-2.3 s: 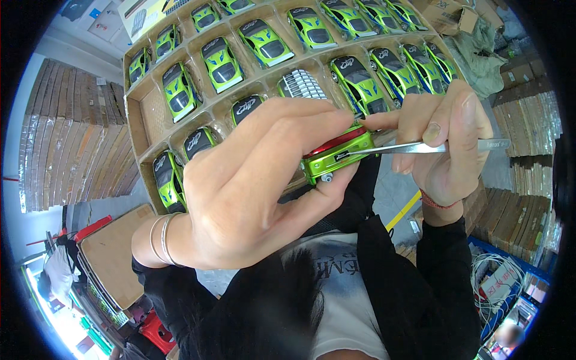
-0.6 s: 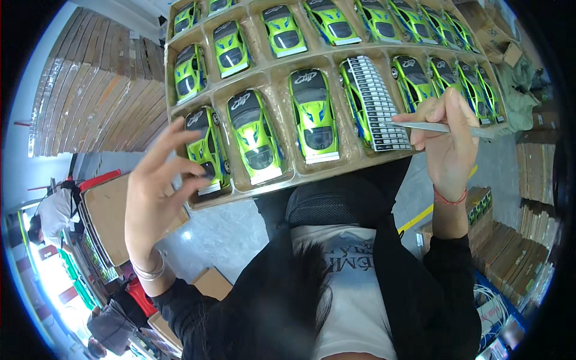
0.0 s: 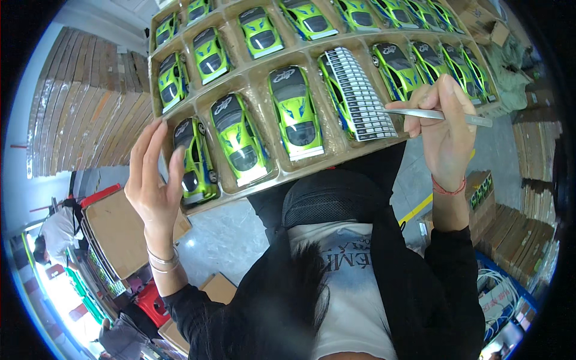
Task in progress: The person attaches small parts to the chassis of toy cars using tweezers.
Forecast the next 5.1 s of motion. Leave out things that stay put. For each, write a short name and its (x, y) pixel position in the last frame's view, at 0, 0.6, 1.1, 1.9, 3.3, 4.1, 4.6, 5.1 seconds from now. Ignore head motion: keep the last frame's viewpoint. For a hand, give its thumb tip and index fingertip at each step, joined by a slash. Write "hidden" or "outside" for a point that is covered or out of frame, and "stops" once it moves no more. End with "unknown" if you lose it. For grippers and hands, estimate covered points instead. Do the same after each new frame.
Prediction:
metal tweezers: (436, 115) (431, 115) (438, 124) (435, 138) (459, 151) (483, 149) stops
green toy car: (194, 160) (183, 148) (167, 127) (375, 106) (396, 106) (405, 139) stops
left hand: (174, 150)/(167, 129) (169, 183)/(173, 179) (150, 119)/(129, 104) (374, 102)/(401, 62) (375, 117)/(411, 82) (396, 158)/(427, 99) stops
right hand: (452, 80)/(434, 109) (449, 85)/(428, 110) (447, 91)/(419, 119) (414, 109)/(411, 140) (496, 126)/(471, 143) (524, 109)/(497, 136) (524, 102)/(496, 135) (524, 102)/(496, 134)

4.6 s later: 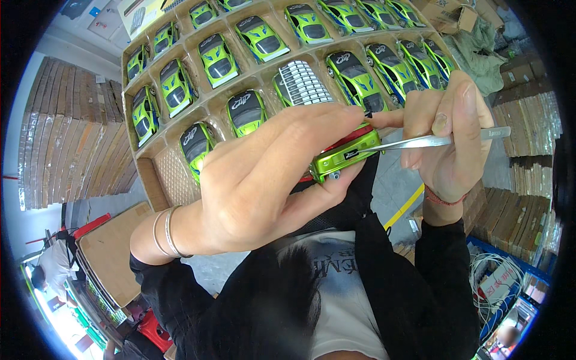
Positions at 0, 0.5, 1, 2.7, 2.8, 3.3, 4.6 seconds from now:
metal tweezers: (432, 141) (432, 141) (432, 140) (429, 135) (426, 134) (406, 102) (430, 146)
green toy car: (344, 151) (344, 150) (342, 150) (348, 133) (341, 135) (153, 200) hidden
sheet of small black stickers: (304, 85) (304, 85) (304, 85) (304, 85) (304, 85) (304, 85) (334, 133)
left hand: (339, 168)/(354, 110) (338, 167)/(351, 109) (336, 167)/(350, 109) (330, 166)/(337, 128) (324, 169)/(335, 140) (152, 218)/(128, 203) (265, 139)/(287, 110)
right hand: (475, 81)/(444, 126) (474, 82)/(444, 124) (474, 79)/(444, 122) (468, 78)/(440, 117) (466, 75)/(438, 118) (455, 88)/(390, 94) (387, 121)/(380, 104)

